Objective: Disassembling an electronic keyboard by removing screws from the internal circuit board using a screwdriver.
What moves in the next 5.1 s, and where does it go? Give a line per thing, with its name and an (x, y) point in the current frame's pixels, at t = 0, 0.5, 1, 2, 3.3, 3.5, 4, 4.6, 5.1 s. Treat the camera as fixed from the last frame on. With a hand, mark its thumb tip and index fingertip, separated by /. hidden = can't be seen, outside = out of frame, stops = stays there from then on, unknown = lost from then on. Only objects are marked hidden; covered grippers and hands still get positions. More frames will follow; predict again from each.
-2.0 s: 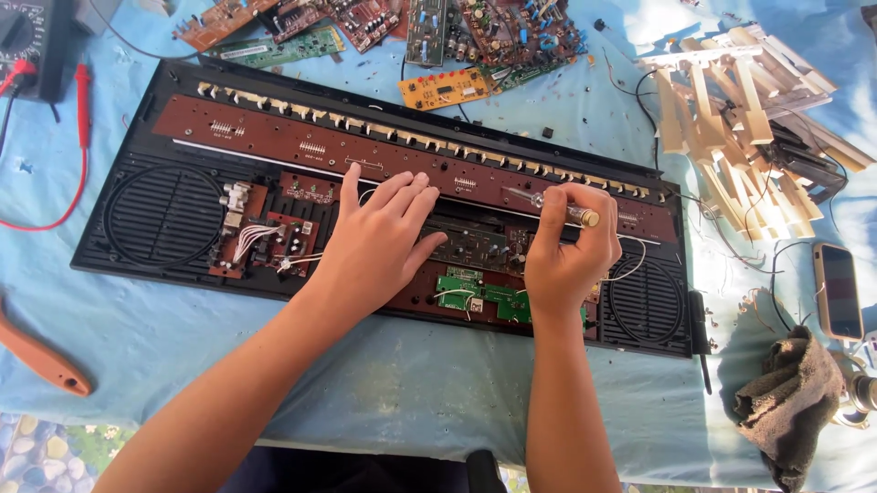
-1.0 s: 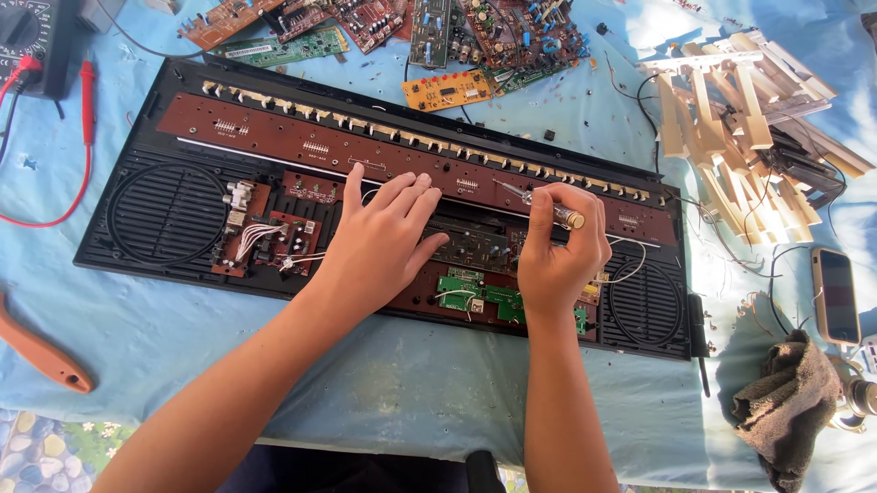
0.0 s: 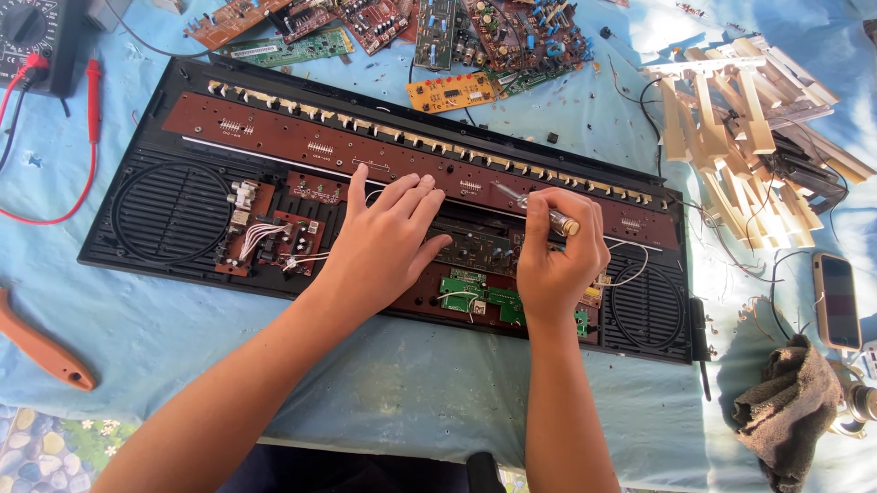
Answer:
clear-handled screwdriver with brass cap: (536, 207) (531, 213) (531, 212) (524, 206) (503, 210) (499, 212) (491, 219) (488, 218) (474, 203)
left hand: (447, 238)/(439, 194) (445, 238)/(437, 195) (446, 238)/(439, 194) (447, 238)/(439, 194) (445, 235)/(437, 189) (439, 231)/(429, 186) (445, 231)/(430, 199) (449, 233)/(434, 205) (452, 239)/(437, 216)
right hand: (543, 194)/(537, 204) (540, 197)/(534, 209) (539, 196)/(534, 208) (528, 193)/(525, 200) (497, 199)/(500, 202) (492, 204)/(495, 208) (486, 210)/(491, 216) (483, 211)/(487, 215) (466, 203)/(471, 201)

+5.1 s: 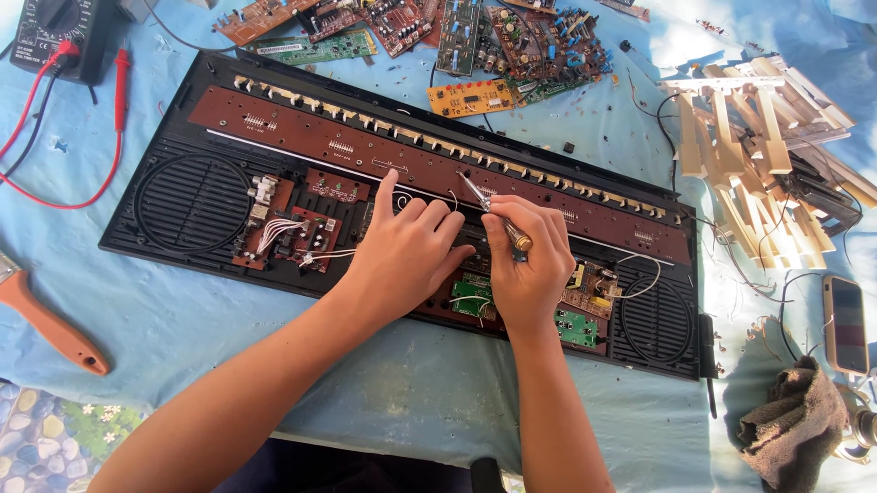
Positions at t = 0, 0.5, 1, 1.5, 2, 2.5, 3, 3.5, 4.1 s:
clear-handled screwdriver with brass cap: (495, 210) (490, 206) (489, 207) (473, 207) (473, 205) (474, 204) (468, 203) stops
left hand: (468, 244)/(454, 220) (472, 249)/(453, 228) (476, 253)/(456, 235) stops
right hand: (487, 209)/(491, 207) (481, 209)/(487, 204) (480, 211)/(487, 206) (462, 213)/(468, 204) (466, 212)/(471, 201) (467, 211)/(472, 199) (463, 211)/(467, 199) stops

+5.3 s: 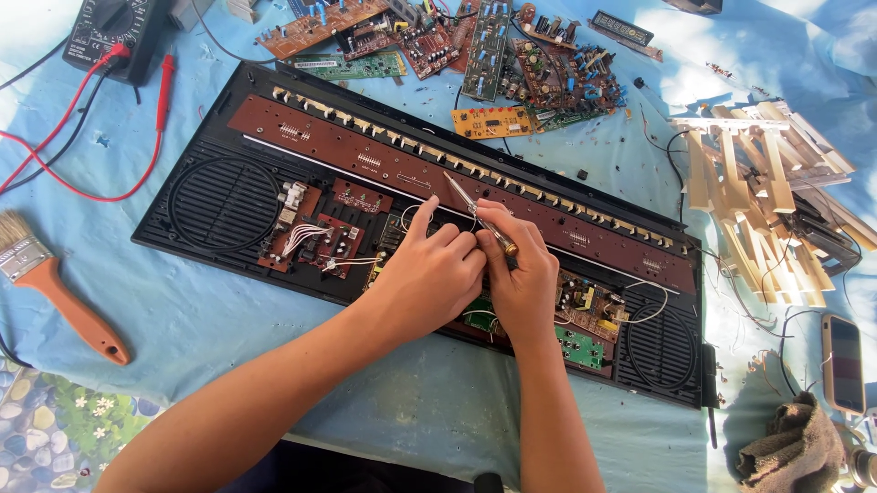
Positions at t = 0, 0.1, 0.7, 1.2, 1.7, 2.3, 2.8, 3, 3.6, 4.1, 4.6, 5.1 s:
clear-handled screwdriver with brass cap: (480, 214) (478, 213) (471, 214) (463, 208) (471, 215) (472, 222) (457, 219) (448, 216) (458, 210) (457, 207) (455, 208) (447, 197)
left hand: (480, 270)/(469, 263) (484, 278)/(471, 273) (487, 283)/(471, 278) (484, 299)/(471, 293) (487, 299)/(473, 293) (489, 303)/(477, 295) (497, 312)/(483, 303) (500, 312)/(485, 306) (501, 316)/(486, 314) stops
right hand: (480, 227)/(478, 209) (479, 229)/(477, 211) (481, 230)/(474, 210) (467, 226)/(464, 204) (480, 230)/(476, 211) (482, 236)/(477, 219) (466, 240)/(460, 217) (456, 238)/(453, 212) (475, 222)/(467, 202) (473, 215)/(465, 198) (472, 216)/(461, 198) (450, 216)/(447, 192)

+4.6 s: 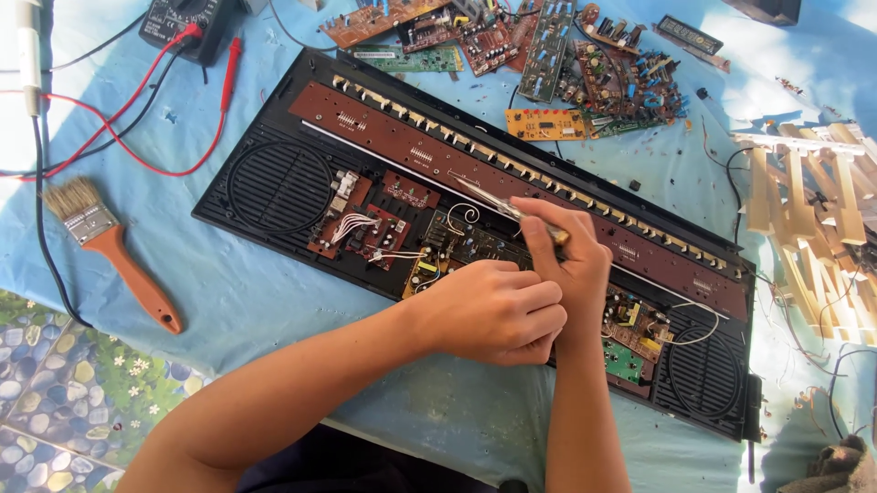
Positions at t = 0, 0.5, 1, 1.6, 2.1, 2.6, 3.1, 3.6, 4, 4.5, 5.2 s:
clear-handled screwdriver with brass cap: (510, 210) (503, 198) (499, 196) (502, 194) (489, 188) (490, 189) (501, 192) (407, 126) (391, 115) (373, 108) (369, 105)
left hand: (552, 326)/(533, 325) (552, 329)/(532, 327) (553, 327)/(533, 327) (550, 320)/(530, 318) (551, 327)/(532, 324) (542, 285)/(524, 283) (508, 224)/(516, 197) (438, 110)/(410, 131) (413, 96)/(389, 126) (392, 86)/(363, 125) (389, 81)/(361, 118)
right hand: (527, 219)/(517, 200) (504, 218)/(503, 193) (503, 219)/(499, 188) (519, 214)/(539, 207) (512, 217)/(517, 197) (511, 221)/(516, 201) (523, 224)/(536, 215) (595, 260)/(583, 236) (608, 261)/(588, 242) (608, 260)/(589, 242) (615, 260)/(595, 242)

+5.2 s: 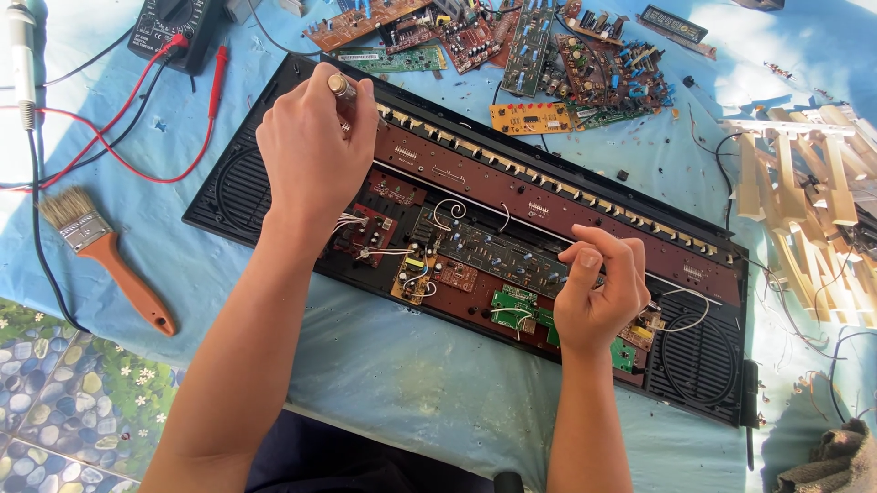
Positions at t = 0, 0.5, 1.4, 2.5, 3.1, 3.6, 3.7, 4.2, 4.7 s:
clear-handled screwdriver with brass cap: (345, 105) (328, 96) (323, 94) (305, 85) (294, 82) (274, 78) (271, 78) stops
left hand: (363, 81)/(338, 118) (344, 77)/(321, 114) (335, 74)/(315, 109) (315, 64)/(296, 106) (301, 68)/(281, 105) (280, 63)/(262, 98) (267, 60)/(252, 95) (273, 60)/(255, 95) (276, 51)/(265, 86)

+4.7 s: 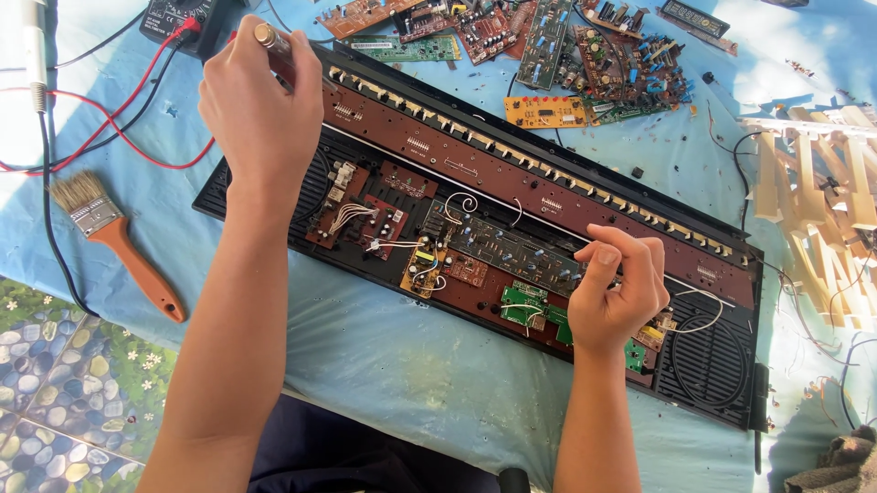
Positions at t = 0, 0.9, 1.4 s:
left hand: (293, 36)/(281, 72) (285, 36)/(272, 72) (275, 30)/(265, 66)

